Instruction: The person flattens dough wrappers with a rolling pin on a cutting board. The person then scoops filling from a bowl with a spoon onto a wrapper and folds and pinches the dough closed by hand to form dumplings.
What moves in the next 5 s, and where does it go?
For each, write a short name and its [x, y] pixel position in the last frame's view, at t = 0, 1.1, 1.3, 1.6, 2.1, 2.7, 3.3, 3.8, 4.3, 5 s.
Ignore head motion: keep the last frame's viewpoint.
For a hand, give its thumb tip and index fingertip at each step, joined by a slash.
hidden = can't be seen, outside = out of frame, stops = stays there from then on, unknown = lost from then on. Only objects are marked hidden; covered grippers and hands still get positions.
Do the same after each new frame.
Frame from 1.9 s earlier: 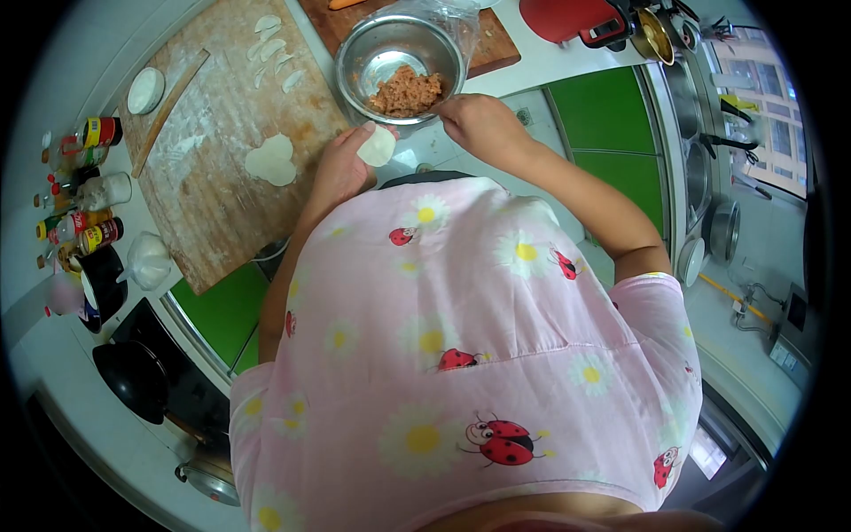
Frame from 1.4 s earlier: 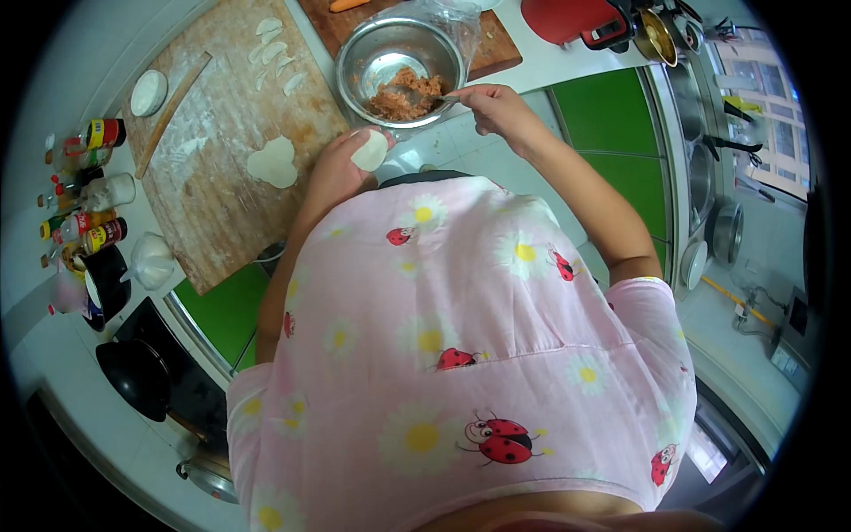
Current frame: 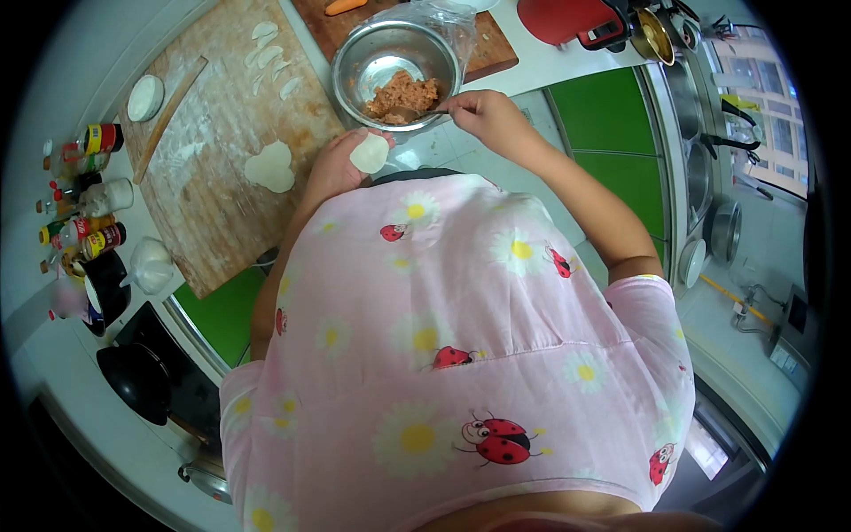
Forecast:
metal spoon: [422, 113] [404, 104] [417, 102] [414, 114] [430, 78] hidden hidden hidden hidden hidden
round dough wrapper: [370, 154] [369, 101] [367, 106] [366, 108] [360, 113] [392, 105] [400, 102] [400, 90] [400, 83] [380, 106]
left hand: [361, 132]/[376, 133] [336, 83]/[378, 75] [348, 93]/[371, 85] [345, 95]/[370, 86] [338, 99]/[366, 91] [367, 77]/[401, 74] [408, 110]/[408, 71] [410, 109]/[406, 76] [397, 96]/[385, 100] [408, 103]/[387, 83]
right hand: [455, 113]/[443, 111] [469, 130]/[443, 111] [482, 125]/[457, 106] [481, 124]/[455, 111] [477, 103]/[461, 85] [412, 117]/[405, 104] [409, 101]/[408, 82] [419, 86]/[418, 76] [414, 83]/[414, 72] [407, 100]/[395, 92]

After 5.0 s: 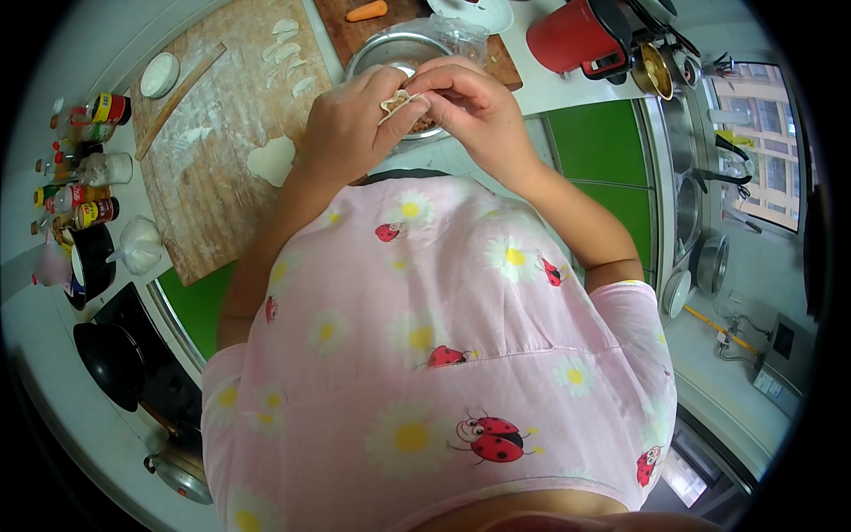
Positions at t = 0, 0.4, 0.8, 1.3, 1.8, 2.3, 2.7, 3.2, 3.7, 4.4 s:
round dough wrapper: [398, 104] [400, 106] [409, 98] [393, 78] [388, 92] [391, 80] [400, 73] [402, 76] [396, 79] [396, 83]
left hand: [424, 104]/[405, 84] [430, 115]/[401, 95] [417, 99]/[400, 95] [395, 69]/[390, 62] [400, 84]/[396, 71] [391, 70]/[395, 56] [415, 76]/[415, 56] [416, 78]/[416, 49] [411, 83]/[418, 54] [413, 90]/[425, 63]
right hand: [423, 101]/[413, 92] [426, 104]/[415, 94] [427, 105]/[423, 84] [419, 81]/[413, 64] [421, 93]/[422, 75] [423, 82]/[435, 71] [430, 68]/[440, 51] [428, 75]/[428, 57] [417, 77]/[416, 58] [411, 79]/[407, 65]

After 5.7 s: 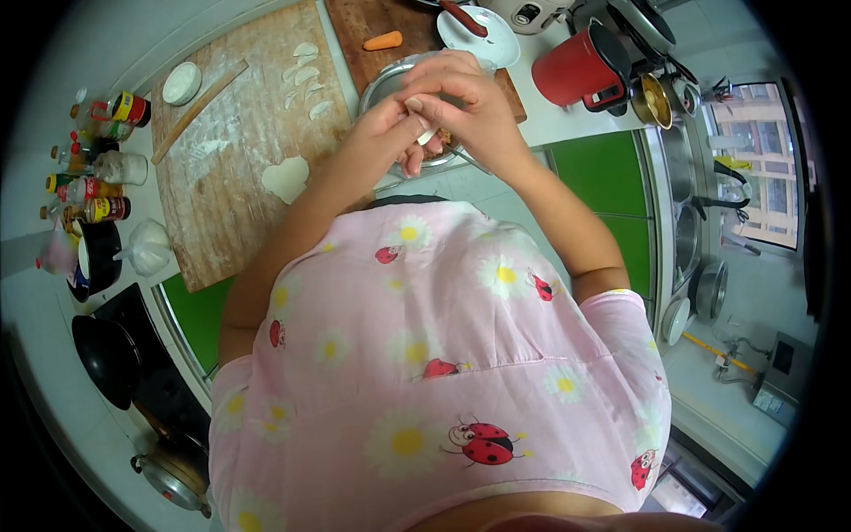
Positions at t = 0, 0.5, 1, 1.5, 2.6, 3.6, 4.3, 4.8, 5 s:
metal spoon: hidden hidden hidden hidden [443, 144] [437, 137] [419, 126] [431, 138] [424, 141]
round dough wrapper: [423, 130] [409, 107] [399, 103] [372, 111] [298, 113] stops
round dough wrapper: [294, 170] [294, 170] [294, 170] [294, 170] [294, 170] [294, 171] [298, 145] [382, 166] [387, 168]
left hand: [428, 114]/[436, 118] [414, 102]/[423, 103] [390, 101]/[404, 100] [372, 116]/[380, 104] [273, 159]/[272, 159] [286, 161]/[283, 160] [293, 145]/[295, 144] [376, 159]/[381, 158] [379, 160]/[384, 160]
right hand: [414, 104]/[407, 95] [424, 97]/[434, 105] [414, 103]/[427, 113] [392, 117]/[402, 128] [462, 158]/[467, 142] [460, 153]/[451, 140] [439, 138]/[432, 127] [453, 150]/[445, 139] [442, 155]/[436, 146]

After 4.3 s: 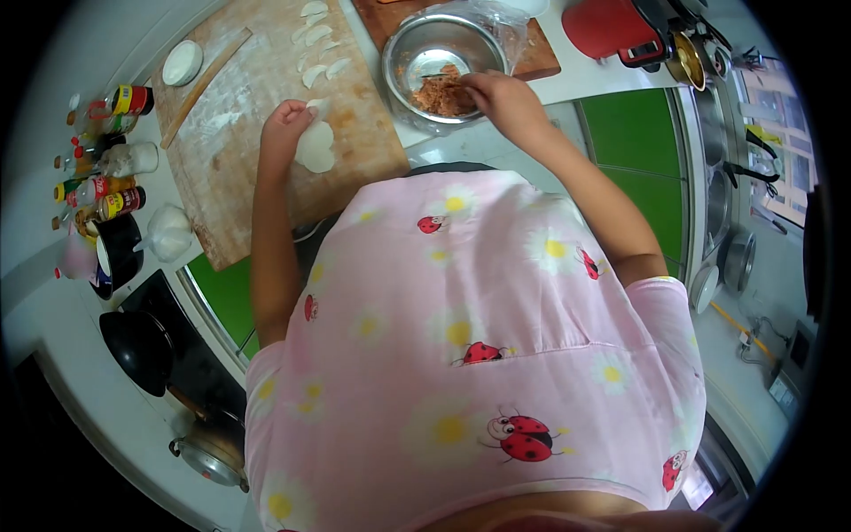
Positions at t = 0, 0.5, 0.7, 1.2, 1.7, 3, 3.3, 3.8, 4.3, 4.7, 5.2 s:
metal spoon: [449, 80] [464, 93] [456, 96] [465, 118] [465, 106] [472, 96] [458, 84] [483, 96] hidden hidden hidden
round dough wrapper: [316, 110] [415, 126] [420, 128] [427, 125] [429, 124] [424, 90] [425, 81] [415, 80] [445, 65] [435, 76] [441, 69]
left hand: [311, 109]/[313, 108] [405, 117]/[409, 115] [407, 118]/[412, 117] [408, 114]/[415, 114] [408, 112]/[417, 113] [397, 78]/[407, 72] [400, 71]/[408, 64] [384, 71]/[410, 66] [411, 60]/[440, 50] [414, 71]/[428, 59] [418, 70]/[439, 56]
right hand: [473, 92]/[464, 81] [489, 106]/[480, 93] [477, 111]/[470, 101] [490, 123]/[482, 114] [486, 105]/[474, 106] [521, 129]/[506, 107] [504, 119]/[490, 98] [510, 118]/[499, 103] [454, 106]/[449, 85] [458, 105]/[450, 93] [452, 74]/[456, 65]

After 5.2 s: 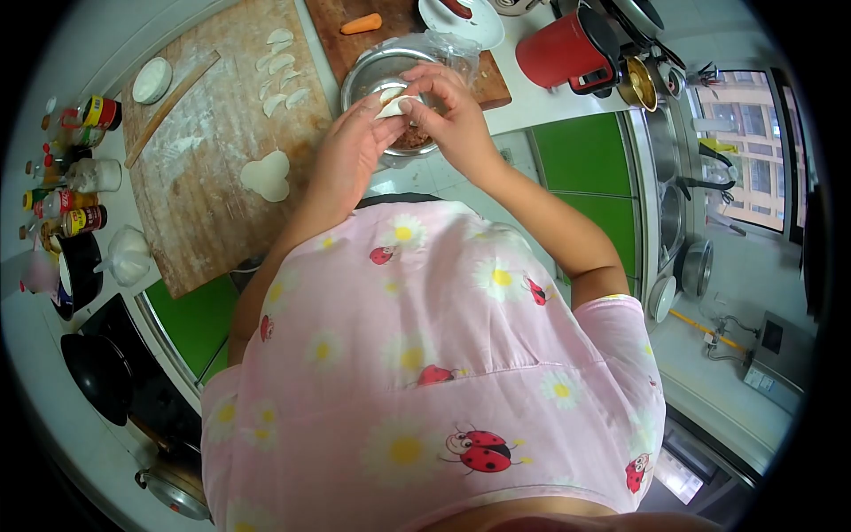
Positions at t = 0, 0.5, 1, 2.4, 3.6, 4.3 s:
left hand: [373, 102]/[394, 89] [393, 111]/[394, 86] [397, 111]/[399, 94] [417, 121]/[406, 100] [368, 108]/[371, 94] [393, 107]/[389, 81]
right hand: [405, 106]/[408, 98] [404, 105]/[407, 92] [412, 102]/[413, 93] [415, 114]/[411, 104] [392, 104]/[387, 101] [415, 99]/[420, 90]

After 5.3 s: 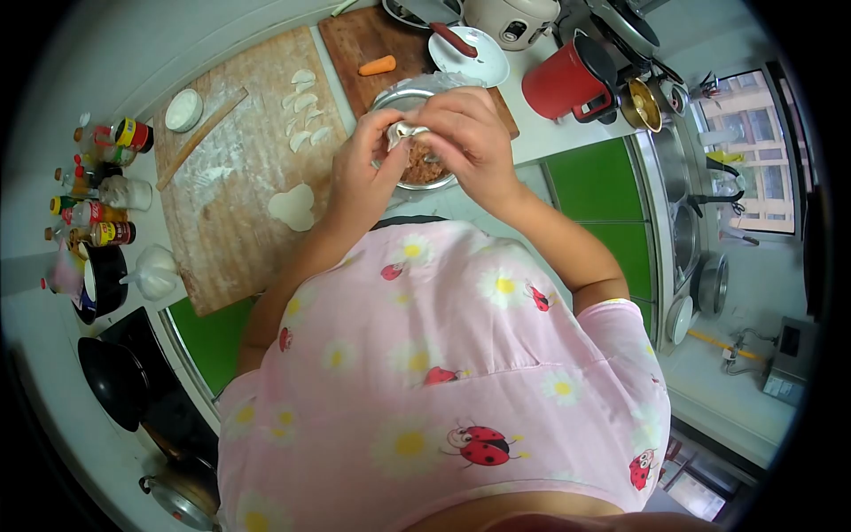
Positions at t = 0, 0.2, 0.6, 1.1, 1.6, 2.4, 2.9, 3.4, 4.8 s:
round dough wrapper: [403, 133] [402, 137] [399, 140] [406, 140] [399, 135] [390, 146] [394, 144] [388, 140] [279, 122]
left hand: [405, 144]/[398, 119] [407, 147]/[401, 119] [398, 146]/[397, 117] [413, 144]/[418, 120] [407, 141]/[417, 123] [404, 155]/[413, 140] [400, 148]/[405, 142] [371, 133]/[391, 138] [270, 135]/[265, 130]
right hand: [420, 142]/[418, 121] [412, 144]/[407, 122] [410, 143]/[406, 127] [416, 141]/[407, 124] [407, 134]/[398, 124] [393, 150]/[389, 141] [406, 112]/[402, 122] [393, 142]/[408, 155] [473, 170]/[476, 156]

